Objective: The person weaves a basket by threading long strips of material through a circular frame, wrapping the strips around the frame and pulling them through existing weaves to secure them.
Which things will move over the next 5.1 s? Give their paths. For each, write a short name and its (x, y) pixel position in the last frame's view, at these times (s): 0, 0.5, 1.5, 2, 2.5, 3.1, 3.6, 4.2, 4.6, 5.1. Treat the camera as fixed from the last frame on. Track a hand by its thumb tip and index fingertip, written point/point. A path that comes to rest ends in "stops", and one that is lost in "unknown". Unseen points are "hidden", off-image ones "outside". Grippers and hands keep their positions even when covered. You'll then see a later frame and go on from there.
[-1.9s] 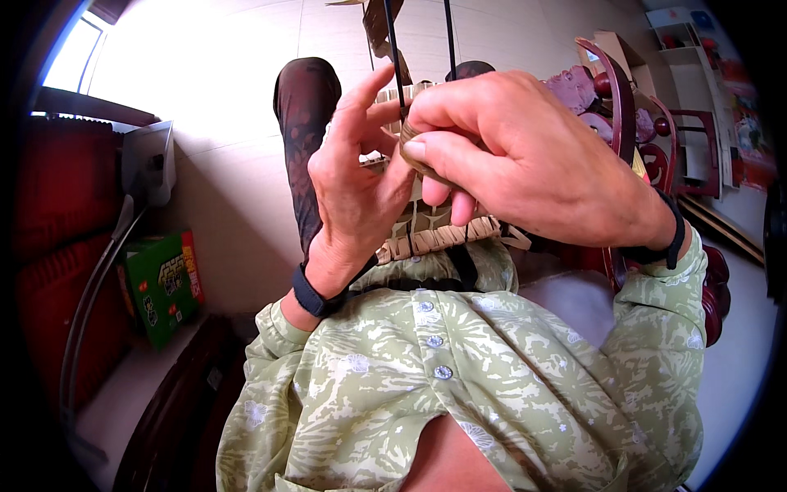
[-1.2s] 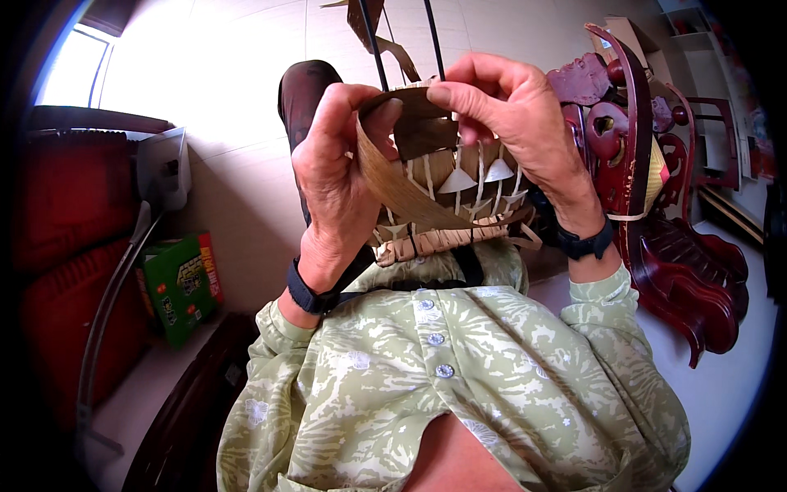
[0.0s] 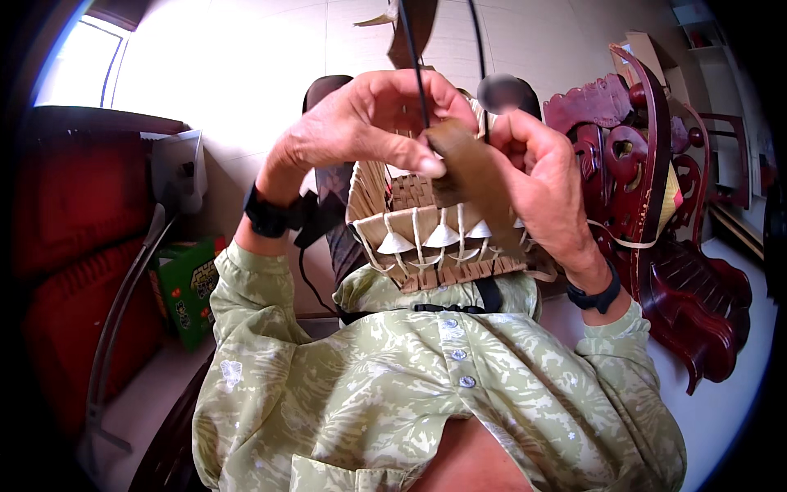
long brown weaving strip: (467, 160) (458, 161) (418, 83) (440, 117) (439, 134) (352, 155) (304, 186) (362, 107) (391, 116) (288, 114)
left hand: (436, 171)/(459, 121) (373, 125)/(408, 113) (332, 79)/(335, 83) (358, 87)/(353, 74) (385, 103)/(404, 76) (270, 120)/(249, 84) (262, 104)/(264, 101) (285, 97)/(297, 88) (356, 121)/(370, 90) (140, 133)/(144, 126)

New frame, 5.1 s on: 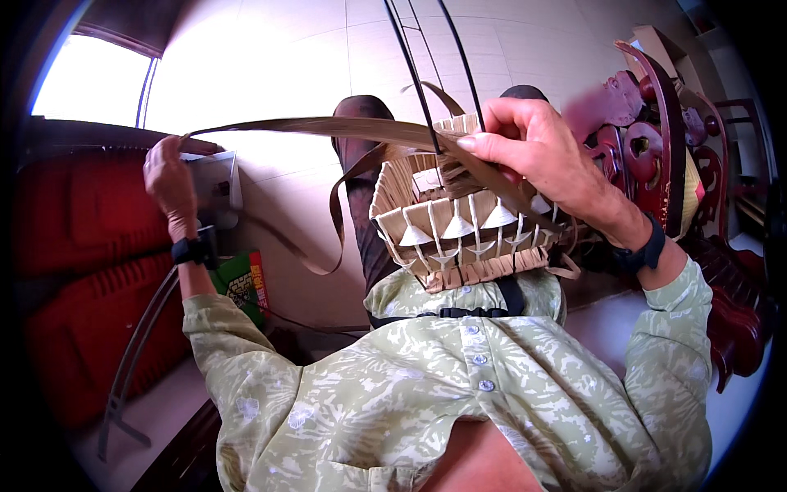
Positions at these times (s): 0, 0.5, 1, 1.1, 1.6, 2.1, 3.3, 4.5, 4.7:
woven basket with black wire handle: (457, 205) (463, 204) (460, 203) (460, 205) (459, 205) (472, 204) (467, 204) (476, 210) (477, 213)
long brown weaving strip: (322, 125) (392, 117) (460, 152) (478, 162) (341, 177) (393, 134) (365, 116) (338, 168) (343, 168)
left hand: (184, 143)/(187, 136) (337, 112)/(344, 107) (370, 121)/(375, 75) (429, 131)/(443, 113) (169, 185)/(171, 190) (426, 123)/(452, 156) (409, 123)/(443, 123) (432, 133)/(434, 144) (435, 143)/(435, 148)
right hand: (474, 140)/(497, 155) (480, 143)/(499, 156) (477, 142)/(496, 151) (482, 141)/(501, 150) (467, 143)/(494, 156) (468, 142)/(488, 155) (465, 146)/(480, 156) (484, 169)/(507, 169) (491, 166)/(500, 164)

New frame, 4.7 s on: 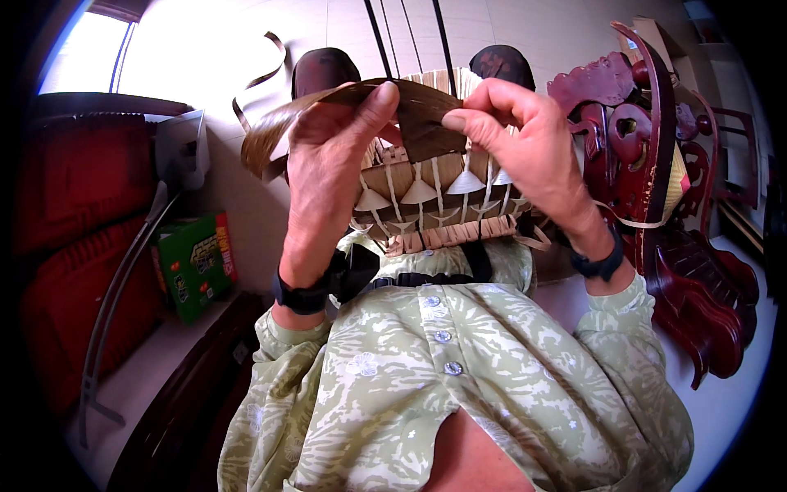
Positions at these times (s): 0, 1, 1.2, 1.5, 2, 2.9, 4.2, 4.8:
woven basket with black wire handle: (437, 170) (432, 164) (430, 166) (429, 166) (419, 166) (414, 161) (435, 148) (447, 148)
long brown weaving strip: (285, 119) (286, 138) (278, 135) (280, 131) (293, 163) (115, 165) outside outside
left hand: (387, 88)/(389, 97) (370, 94)/(374, 94) (366, 84)/(377, 95) (358, 80)/(370, 96) (317, 73)/(300, 105) unknown
right hand: (453, 118)/(466, 118) (443, 121)/(456, 119) (439, 114)/(457, 115) (434, 112)/(462, 120) (407, 110)/(442, 87) (370, 69)/(384, 47) outside outside/(425, 3)

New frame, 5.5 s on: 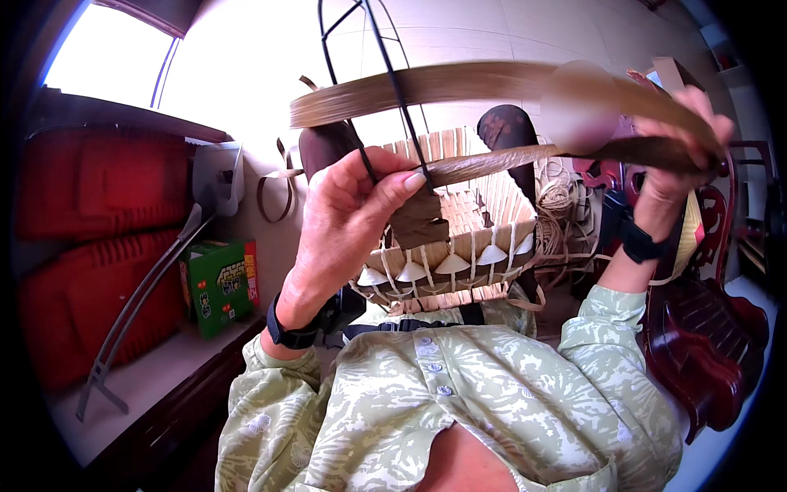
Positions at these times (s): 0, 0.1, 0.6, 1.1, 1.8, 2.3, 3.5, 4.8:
woven basket with black wire handle: (445, 231) (441, 232) (442, 239) (444, 232) (439, 236) stops
long brown weaving strip: (480, 81) (477, 99) (380, 134) (442, 116) (463, 169) (450, 99) (510, 151) (456, 165)
left hand: (412, 179)/(414, 168) (395, 183)/(398, 170) (410, 172)/(412, 160) (412, 179)/(413, 171) (420, 181)/(421, 173) (411, 174)/(412, 172) (417, 178)/(419, 171) (418, 180)/(425, 161)
right hand: (729, 147)/(719, 147) (764, 200)/(749, 207) (446, 142)/(414, 114) (644, 123)/(652, 112) (658, 121)/(663, 117) (589, 70)/(581, 74) (667, 117)/(679, 136) (477, 168)/(496, 168)

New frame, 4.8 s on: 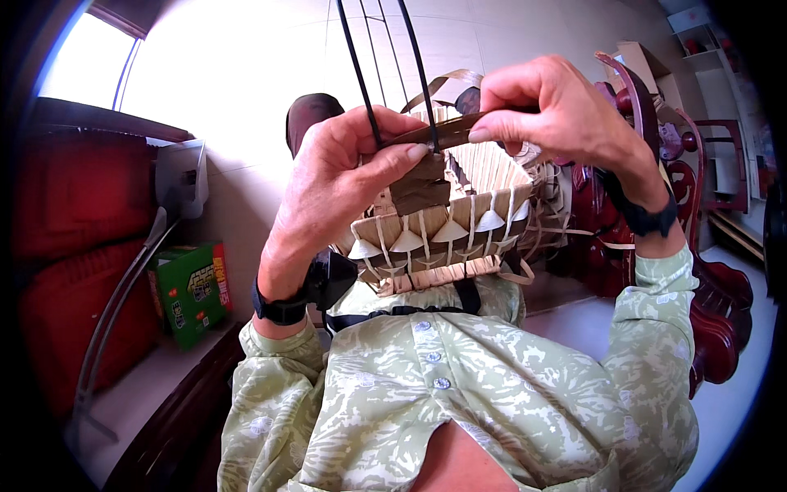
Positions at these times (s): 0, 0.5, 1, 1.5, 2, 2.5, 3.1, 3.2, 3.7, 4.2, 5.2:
woven basket with black wire handle: (438, 209) (426, 225) (434, 218) (433, 221) (430, 219) (427, 217) (405, 212) (404, 214) (406, 216) (401, 216) (415, 210)
long brown weaving strip: (455, 130) (453, 175) (427, 148) (414, 71) (438, 86) (444, 78) (412, 83) (401, 94) (310, 98) (317, 90) (345, 102)
left hand: (417, 147)/(421, 129) (400, 171)/(349, 76) (375, 133)/(384, 121) (371, 113)/(379, 107) (389, 123)/(378, 127) (401, 101)/(400, 81) (336, 92)/(364, 90) (312, 112)/(353, 103) (171, 127)/(260, 108) (208, 146)/(211, 141) (311, 105)/(310, 104)
right hand: (479, 132)/(494, 134) (379, 161)/(406, 190) (490, 298)/(477, 277) (424, 119)/(417, 110) (417, 127)/(421, 125) (417, 128)/(433, 131) (407, 138)/(424, 137) (401, 142)/(421, 140) (403, 137)/(432, 147) (401, 142)/(419, 148) (408, 146)/(428, 147)

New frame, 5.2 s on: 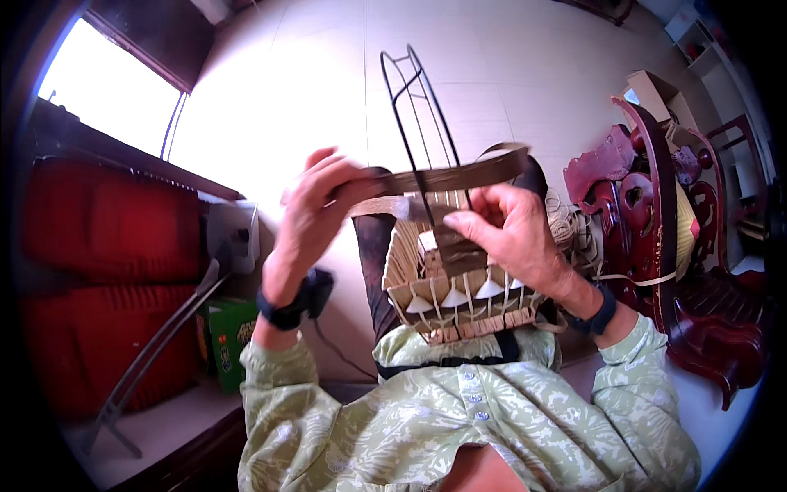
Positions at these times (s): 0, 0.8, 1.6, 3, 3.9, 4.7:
long brown weaving strip: (400, 183) (400, 187) (395, 189) (305, 176) (375, 204) (373, 214)
left hand: (372, 185)/(371, 184) (339, 202)/(347, 194) (340, 201)/(340, 191) (201, 182)/(182, 177) (403, 187)/(445, 206) (417, 200)/(431, 229)
right hand: (452, 219)/(468, 218) (457, 214)/(474, 216) (456, 212)/(472, 215) (452, 213)/(475, 219) (451, 212)/(470, 216) (473, 242)/(478, 236)

